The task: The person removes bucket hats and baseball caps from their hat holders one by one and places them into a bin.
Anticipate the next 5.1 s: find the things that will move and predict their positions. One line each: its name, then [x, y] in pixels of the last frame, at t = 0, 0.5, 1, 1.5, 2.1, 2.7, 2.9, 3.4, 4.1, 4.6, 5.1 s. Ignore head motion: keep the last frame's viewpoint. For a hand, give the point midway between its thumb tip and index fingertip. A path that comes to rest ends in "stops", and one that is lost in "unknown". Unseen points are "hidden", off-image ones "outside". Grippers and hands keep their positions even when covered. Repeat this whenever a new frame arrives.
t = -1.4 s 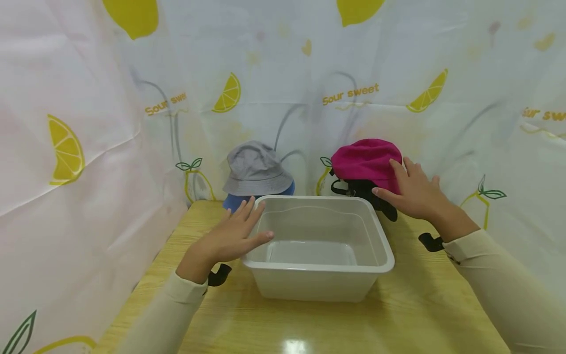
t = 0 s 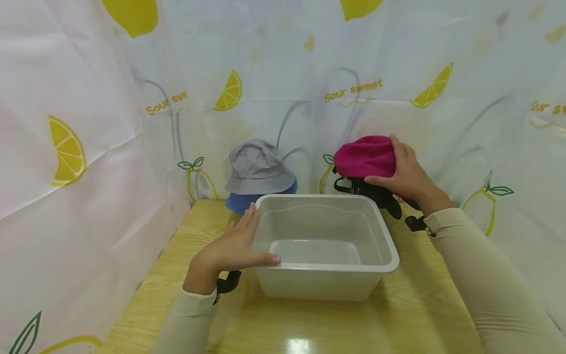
magenta baseball cap: [367, 157] [365, 158] [366, 158] [364, 158] [368, 156] [371, 148] [370, 144] [364, 145] [345, 157] [336, 168] [329, 181]
right hand: [376, 155] [370, 159] [372, 150] [366, 152] [370, 147] [371, 134] [370, 131] [364, 130] [344, 141] [331, 152] [324, 167]

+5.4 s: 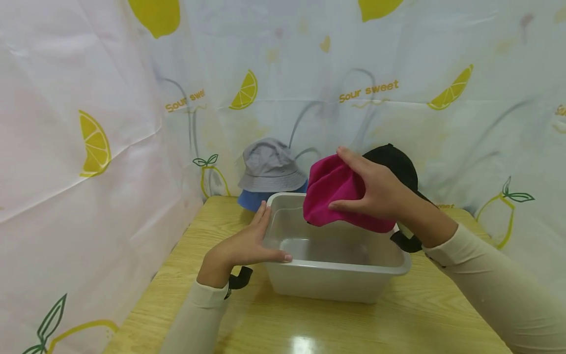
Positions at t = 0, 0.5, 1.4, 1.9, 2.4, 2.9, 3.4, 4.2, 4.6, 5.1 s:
magenta baseball cap: [338, 192] [332, 210] [324, 235] [318, 238] [309, 244] [306, 246] [304, 248] [304, 249] [305, 249] [312, 249]
right hand: [330, 179] [322, 195] [309, 224] [306, 231] [302, 244] [299, 248] [302, 257] [306, 259] [306, 255] [305, 247]

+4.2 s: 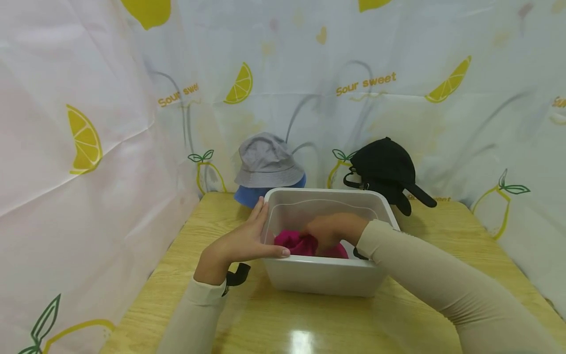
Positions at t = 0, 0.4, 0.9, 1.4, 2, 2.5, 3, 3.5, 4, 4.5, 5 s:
right hand: [304, 254] [304, 251] [303, 243] [301, 225] [320, 194] [352, 175] [395, 176] [423, 177] [423, 179] [420, 184] [419, 182]

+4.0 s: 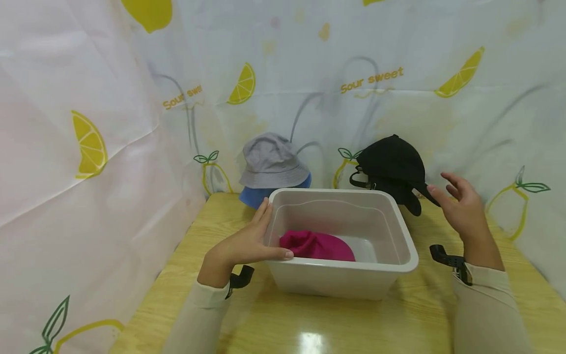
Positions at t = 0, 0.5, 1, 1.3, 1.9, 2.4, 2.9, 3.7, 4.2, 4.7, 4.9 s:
right hand: [432, 178] [430, 183] [428, 181] [425, 169] [406, 153] [394, 150] [391, 150] [394, 149] [396, 146] stops

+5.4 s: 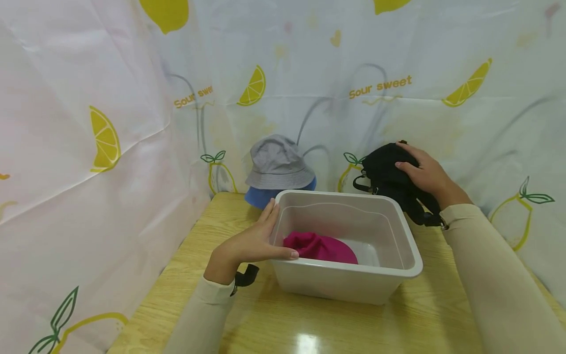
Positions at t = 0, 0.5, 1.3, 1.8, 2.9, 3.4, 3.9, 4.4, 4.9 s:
black baseball cap: [394, 165] [393, 163] [393, 165] [399, 157] [412, 139] [411, 133] [405, 129] [399, 130] [385, 137]
right hand: [393, 151] [397, 149] [392, 148] [403, 135] [416, 113] [413, 106] [407, 105] [400, 107] [388, 119]

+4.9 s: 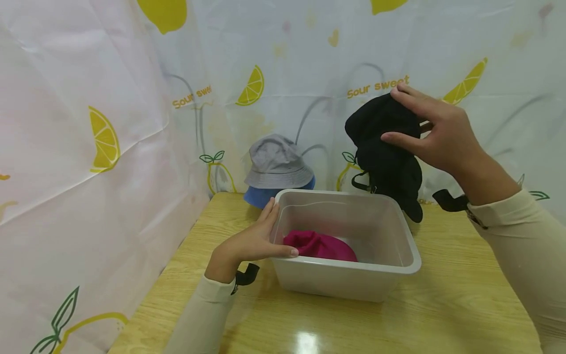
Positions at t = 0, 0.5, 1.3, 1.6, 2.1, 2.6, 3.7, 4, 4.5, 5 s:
black baseball cap: [383, 136] [371, 148] [358, 173] [354, 181] [349, 191] [350, 198] [344, 227] [341, 231] [336, 237] [334, 241]
right hand: [385, 117] [376, 129] [359, 157] [353, 165] [348, 175] [347, 181] [331, 209] [326, 213] [320, 223] [315, 230]

